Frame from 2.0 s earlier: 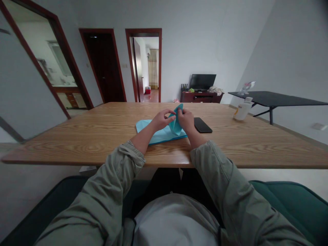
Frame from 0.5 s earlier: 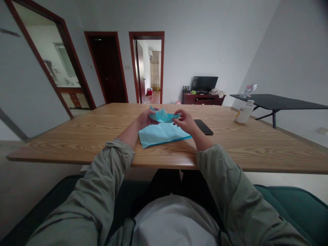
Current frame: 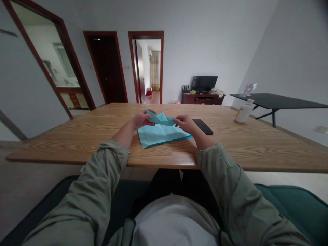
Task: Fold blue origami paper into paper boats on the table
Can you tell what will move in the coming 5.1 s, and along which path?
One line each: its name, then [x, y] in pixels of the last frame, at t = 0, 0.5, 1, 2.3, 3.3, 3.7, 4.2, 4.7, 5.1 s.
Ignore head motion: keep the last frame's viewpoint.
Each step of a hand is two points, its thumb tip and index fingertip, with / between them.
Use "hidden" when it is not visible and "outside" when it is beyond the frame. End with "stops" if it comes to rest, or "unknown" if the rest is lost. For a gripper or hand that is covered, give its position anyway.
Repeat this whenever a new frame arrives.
light blue paper boat: [161, 120] [164, 121] [164, 122] [165, 127] stops
left hand: [152, 118]/[155, 114] [154, 120]/[150, 119] [157, 125]/[157, 123] [164, 131]/[162, 132] [164, 133]/[160, 134] [164, 134]/[163, 135] [163, 133]/[162, 135] stops
right hand: [173, 120]/[173, 123] [177, 119]/[177, 123] [169, 129]/[170, 120] [166, 132]/[168, 132] [166, 132]/[170, 134] [166, 133]/[168, 135] [166, 133]/[168, 134] [167, 134]/[169, 135] [168, 135]/[169, 134]

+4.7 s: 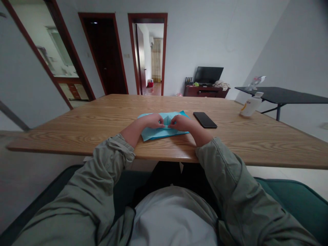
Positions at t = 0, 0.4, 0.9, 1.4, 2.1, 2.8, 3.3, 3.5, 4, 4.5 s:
light blue paper boat: [168, 122] [167, 122] [166, 121] [153, 108] [124, 105] stops
creased light blue paper sheet: [164, 131] [164, 131] [164, 131] [166, 125] [165, 124] [164, 121] [165, 119] [167, 112] [166, 117] [171, 111]
left hand: [164, 128]/[161, 127] [163, 128]/[162, 127] [154, 123]/[155, 117] [147, 111]/[145, 110] [140, 113]/[138, 109] [149, 105]/[146, 104] [145, 99]/[142, 98] [147, 97]/[144, 96] [157, 98]/[155, 97] [165, 111]/[162, 109]
right hand: [169, 127]/[171, 128] [170, 128]/[171, 128] [174, 120]/[172, 117] [185, 114]/[184, 111] [185, 117]/[184, 115] [181, 117]/[185, 112] [185, 109]/[189, 103] [188, 100]/[191, 94] [171, 112]/[172, 107] unknown

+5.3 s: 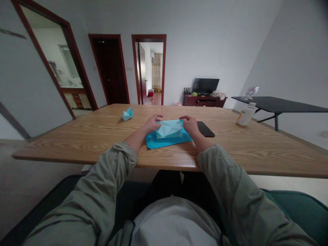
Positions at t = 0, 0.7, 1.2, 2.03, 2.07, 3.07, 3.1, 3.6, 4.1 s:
creased light blue paper sheet: [170, 128] [167, 130] [168, 132] [165, 127] [164, 127] [165, 114] [166, 114] [169, 115] [167, 126]
left hand: [161, 127]/[163, 118] [166, 132]/[168, 131] [168, 131]/[162, 124] unknown
right hand: [184, 120]/[179, 119] [165, 131]/[166, 127] [173, 128]/[176, 124] unknown

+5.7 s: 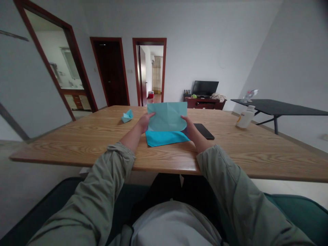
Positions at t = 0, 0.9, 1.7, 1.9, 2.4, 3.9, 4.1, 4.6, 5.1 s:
creased light blue paper sheet: [167, 117] [168, 130] [167, 132] stops
left hand: [155, 113]/[159, 114] [157, 130]/[162, 126] [166, 142]/[168, 133] [165, 140]/[168, 134] [156, 137]/[161, 132] [155, 132]/[156, 128] [156, 132]/[153, 129] [155, 135]/[154, 133] [155, 134]/[156, 133]
right hand: [181, 118]/[177, 118] [180, 128]/[177, 124] [173, 139]/[169, 133] [174, 140]/[169, 133] [178, 140]/[174, 134] [179, 134]/[176, 131] stops

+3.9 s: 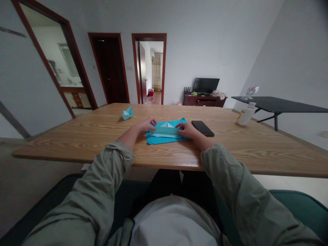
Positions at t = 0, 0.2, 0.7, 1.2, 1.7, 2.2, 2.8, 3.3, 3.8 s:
left hand: [154, 130]/[156, 125] [155, 130]/[153, 126] [155, 132]/[154, 130] [155, 131]/[156, 130] [154, 133]/[151, 134] [155, 131]/[156, 130] [155, 131]/[156, 128] stops

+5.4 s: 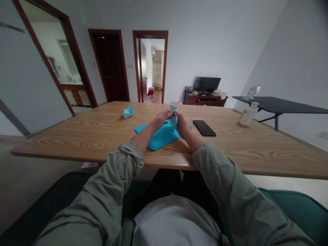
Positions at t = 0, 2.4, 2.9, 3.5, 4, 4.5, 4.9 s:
creased light blue paper sheet: [174, 118] [167, 128] stops
left hand: [173, 115]/[175, 113] [154, 130]/[156, 126] [153, 132]/[155, 129] [156, 129]/[151, 131] [154, 129]/[151, 130] [153, 131]/[152, 129] [154, 128]/[154, 126]

